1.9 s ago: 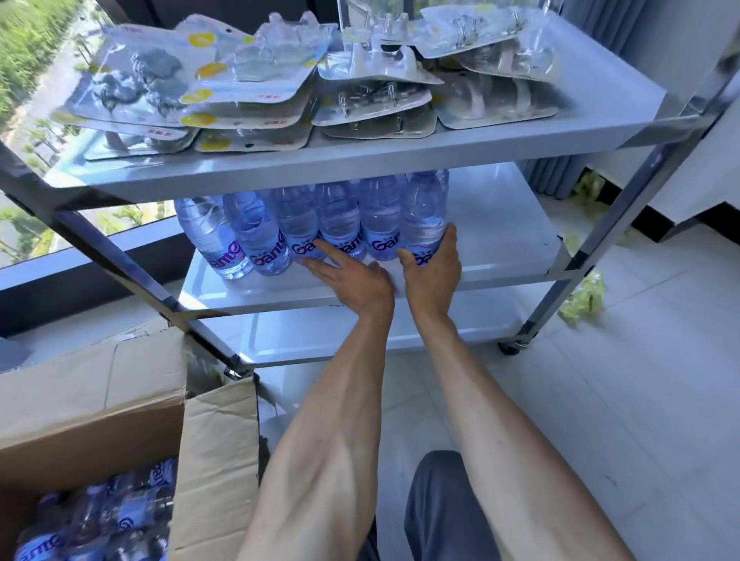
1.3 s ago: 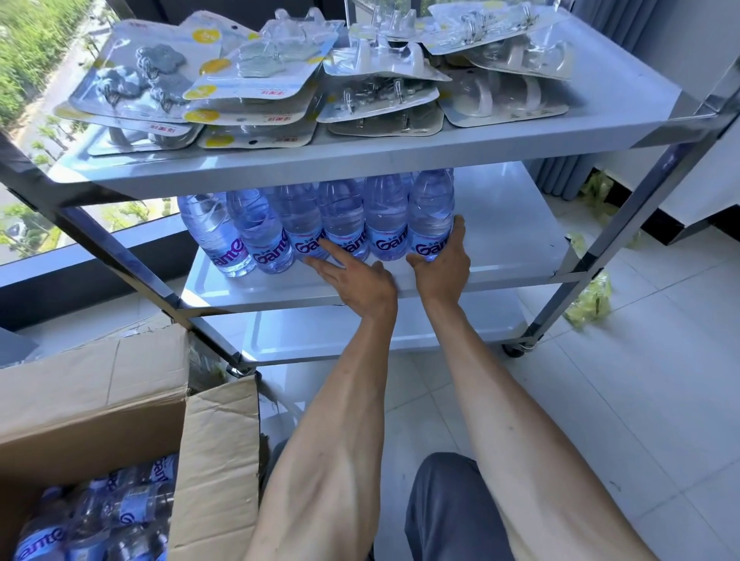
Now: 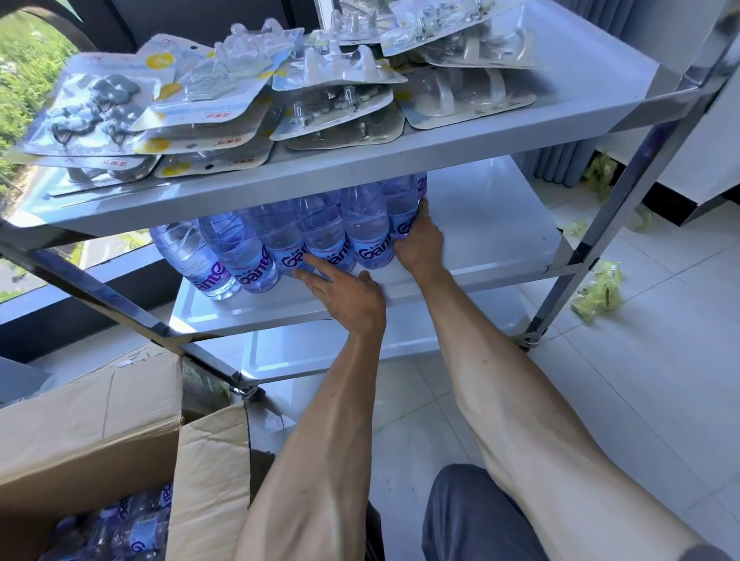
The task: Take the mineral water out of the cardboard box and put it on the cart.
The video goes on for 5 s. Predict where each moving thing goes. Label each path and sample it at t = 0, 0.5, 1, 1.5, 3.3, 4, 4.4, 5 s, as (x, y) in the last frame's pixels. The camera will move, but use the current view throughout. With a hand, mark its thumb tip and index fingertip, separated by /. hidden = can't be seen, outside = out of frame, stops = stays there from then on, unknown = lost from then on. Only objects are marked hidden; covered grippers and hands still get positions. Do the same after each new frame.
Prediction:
left hand: (364, 271)/(304, 258) (364, 271)/(303, 258) (356, 273)/(307, 257) (228, 342)/(219, 322) unknown
right hand: (388, 230)/(424, 199) (398, 231)/(412, 207) (398, 250)/(424, 225) (343, 340)/(346, 304) (160, 494)/(157, 494) (157, 507)/(155, 494) (119, 507)/(119, 482) (40, 553)/(60, 546)

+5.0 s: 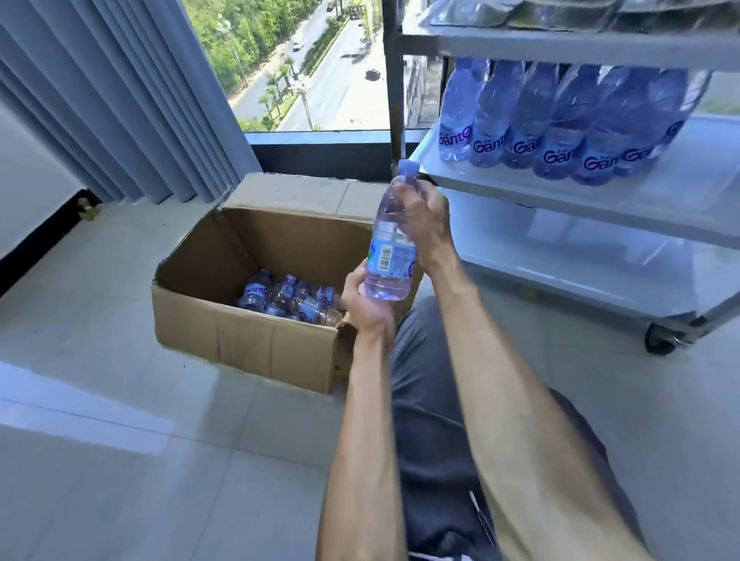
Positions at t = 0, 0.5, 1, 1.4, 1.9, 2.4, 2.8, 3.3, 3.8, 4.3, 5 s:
Ganten water bottle: (393, 236) (511, 312) (550, 329) (546, 338) (547, 351) (555, 299) (623, 191) (667, 128) (657, 142) (657, 143) (660, 137)
left hand: (370, 264)/(387, 255) (489, 334)/(521, 342) (522, 341)/(550, 362) (522, 342)/(539, 345) (509, 339)/(538, 360) (506, 297)/(540, 323) (563, 203)/(560, 207) (604, 149)/(536, 142) (614, 155)/(539, 137) (613, 156)/(541, 139) (601, 164)/(544, 140)
right hand: (394, 184)/(392, 193) (502, 271)/(517, 266) (568, 282)/(575, 277) (550, 273)/(555, 298) (551, 279)/(562, 304) (538, 263)/(586, 265) (595, 189)/(645, 185) (628, 145)/(680, 136) (621, 170)/(669, 155) (623, 160)/(666, 160) (618, 152)/(667, 153)

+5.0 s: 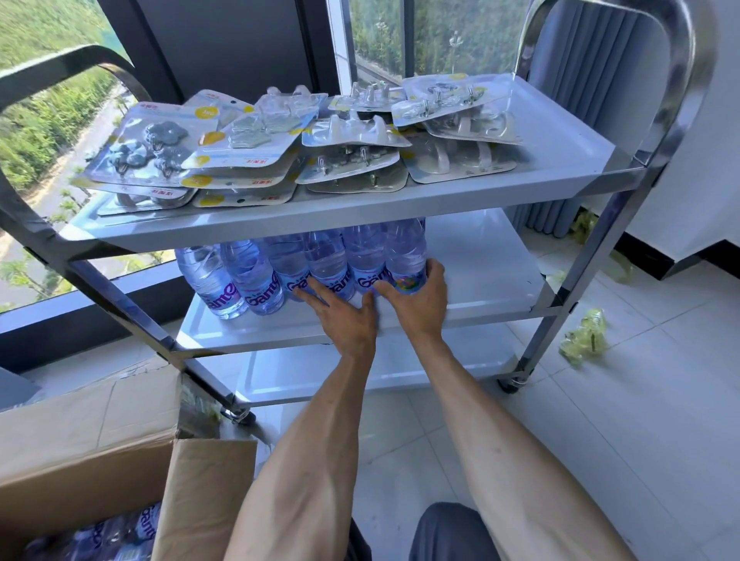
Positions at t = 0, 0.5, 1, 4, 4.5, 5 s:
left hand: (373, 287)/(312, 279) (361, 285)/(291, 286) (359, 296)/(292, 280) unknown
right hand: (379, 280)/(420, 264) (384, 280)/(423, 263) (401, 274)/(429, 251) unknown

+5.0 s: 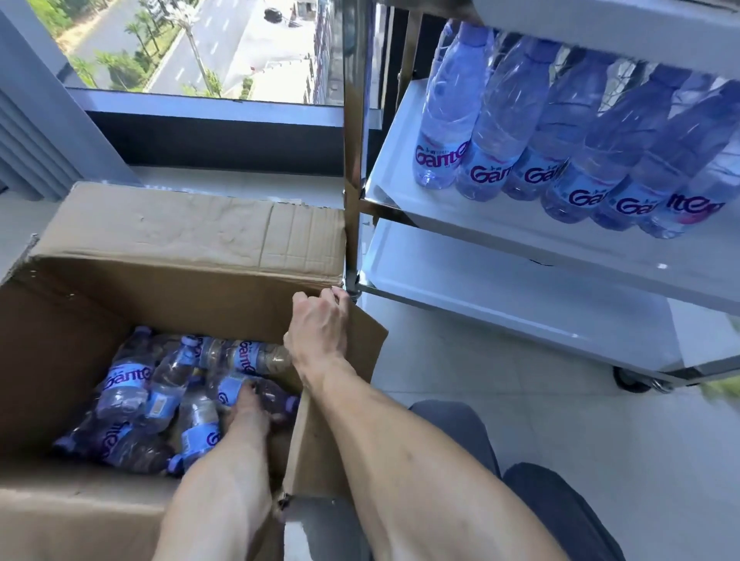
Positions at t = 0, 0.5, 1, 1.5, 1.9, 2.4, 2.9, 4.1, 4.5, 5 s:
Ganten water bottle: (252, 394) (215, 355) (371, 358) outside outside outside outside outside outside outside
left hand: (261, 386)/(270, 391) (208, 330)/(231, 354) (397, 362)/(382, 346) outside outside/(626, 539) outside outside (614, 540)/outside (609, 431)/(628, 444) (644, 214)/(559, 191)
right hand: (299, 324)/(297, 316) (296, 304)/(298, 302) (448, 308)/(447, 321) outside outside outside outside outside (680, 436)/(727, 394) outside

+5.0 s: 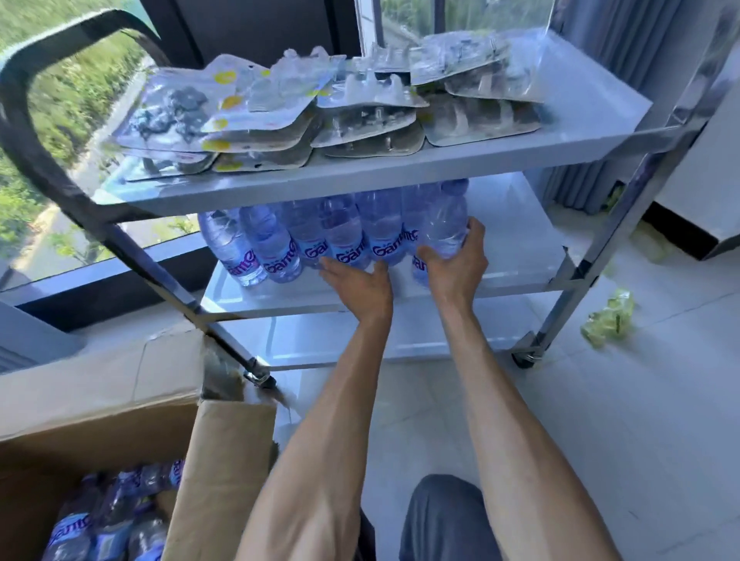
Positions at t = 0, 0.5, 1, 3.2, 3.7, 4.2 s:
Ganten water bottle: (442, 231) (434, 224) (424, 219) hidden hidden hidden
open cardboard box: (121, 463) (121, 463) (121, 463) (111, 525) (110, 534) (95, 527)
left hand: (381, 257)/(323, 261) (406, 236)/(329, 249) (401, 250)/(326, 249) unknown
right hand: (421, 252)/(451, 229) (415, 256)/(460, 216) (414, 248)/(450, 209) (173, 513)/(178, 509) (186, 461)/(184, 461) (185, 453)/(181, 449)

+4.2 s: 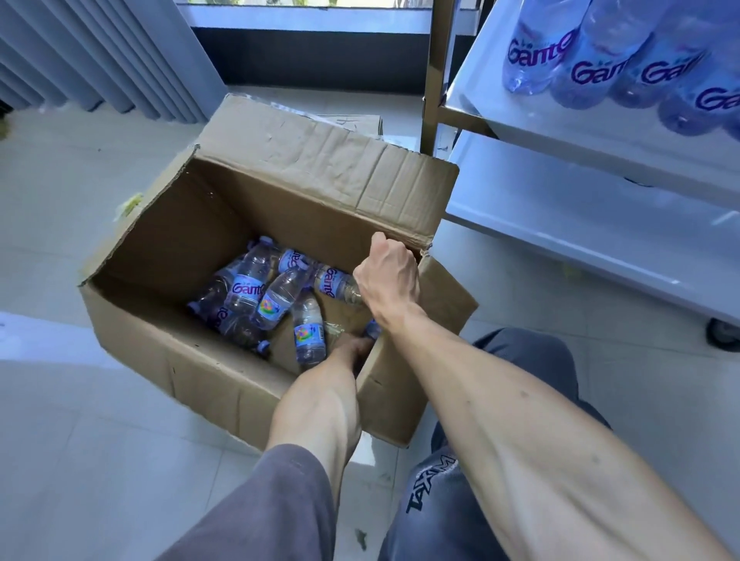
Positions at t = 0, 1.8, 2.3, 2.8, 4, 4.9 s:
Ganten water bottle: (369, 338) (739, 537) outside outside outside outside
open cardboard box: (272, 283) (261, 263) stops
left hand: (376, 341)/(368, 339) (574, 411)/(604, 443) unknown
right hand: (381, 262)/(375, 256) outside unknown

